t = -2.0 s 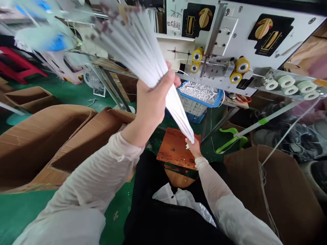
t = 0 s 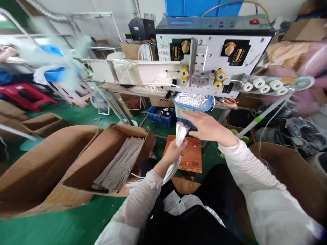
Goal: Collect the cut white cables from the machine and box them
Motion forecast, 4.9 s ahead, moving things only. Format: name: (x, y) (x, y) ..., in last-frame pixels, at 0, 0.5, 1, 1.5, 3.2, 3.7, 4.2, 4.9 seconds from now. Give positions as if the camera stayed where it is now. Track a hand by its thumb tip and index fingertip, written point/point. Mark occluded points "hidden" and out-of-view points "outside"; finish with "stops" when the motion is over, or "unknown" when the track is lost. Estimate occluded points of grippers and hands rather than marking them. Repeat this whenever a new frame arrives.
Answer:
bundle of white cables: (173, 165) (173, 123) (184, 105) (169, 106) (148, 141) (169, 187) (154, 194) (166, 166)
left hand: (188, 142)/(187, 143) (186, 85)/(184, 88) (183, 59)/(182, 64) (164, 79)/(164, 82) (119, 123)/(123, 132) (97, 199)/(95, 199) (196, 162)/(194, 161) (177, 173)/(178, 170)
right hand: (192, 125)/(190, 120) (155, 147)/(156, 146) (179, 143)/(180, 143) (187, 142)/(188, 145) (189, 141)/(192, 146) (200, 156)/(201, 161) (186, 154)/(191, 157) (168, 140)/(166, 145)

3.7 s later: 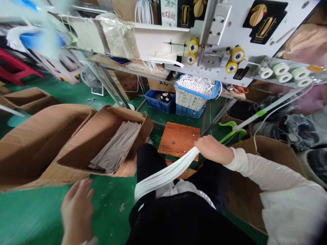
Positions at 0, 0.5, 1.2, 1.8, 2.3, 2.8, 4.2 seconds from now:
bundle of white cables: (166, 175) (150, 180) (165, 155) (133, 150) (127, 151) (121, 151) (168, 162)
thin pale tie strip: hidden hidden hidden hidden (148, 70) (137, 103) hidden
left hand: (89, 182)/(87, 182) (196, 152)/(194, 151) (176, 163)/(176, 159) (143, 160)/(150, 158) unknown
right hand: (200, 146)/(200, 151) (186, 143)/(190, 146) (169, 128)/(166, 133) (130, 95)/(132, 92) (143, 67)/(143, 66) (150, 122)/(150, 124) unknown

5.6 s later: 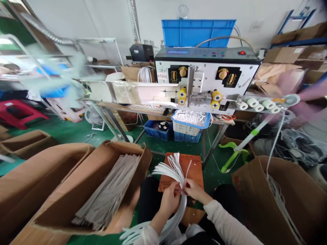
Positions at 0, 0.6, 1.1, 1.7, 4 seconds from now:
bundle of white cables: (178, 208) (180, 197) (178, 200) (177, 209) (165, 207)
thin pale tie strip: (186, 177) (183, 183) (182, 187) (186, 179) hidden
left hand: (179, 191)/(181, 184) (183, 185)/(180, 191) (179, 184)/(180, 188) (169, 187)/(170, 191) (171, 220)/(169, 215)
right hand: (181, 189)/(184, 189) (183, 187)/(182, 188) (183, 191)/(184, 192) (181, 186)/(184, 188) (162, 171)/(165, 168)

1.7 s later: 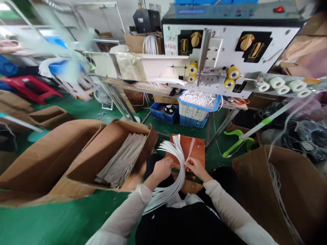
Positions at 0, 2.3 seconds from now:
bundle of white cables: (179, 180) (168, 177)
left hand: (172, 163)/(173, 166) (173, 188)/(171, 184)
right hand: (184, 163)/(186, 164) (167, 149)/(169, 146)

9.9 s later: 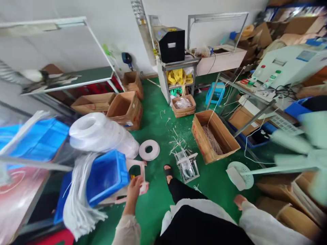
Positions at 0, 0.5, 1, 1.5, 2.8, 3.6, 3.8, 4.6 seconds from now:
metal reel stand with spool: (186, 165) (186, 165) (186, 165) (186, 165) (179, 145) (178, 150) stops
white slotted reel disc: hidden hidden hidden (187, 159) (182, 132) (178, 137) stops

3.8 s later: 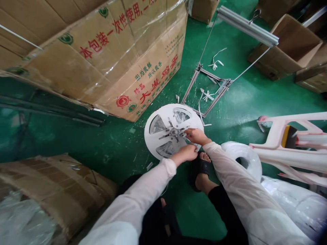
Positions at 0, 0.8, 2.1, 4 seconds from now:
white slotted reel disc: (174, 132) (174, 132) hidden (147, 121)
left hand: (194, 151)/(194, 151) (168, 131)/(168, 129) unknown
right hand: (187, 135)/(184, 133) (183, 131)/(184, 128) (207, 146)/(205, 145) (171, 87)/(167, 93)

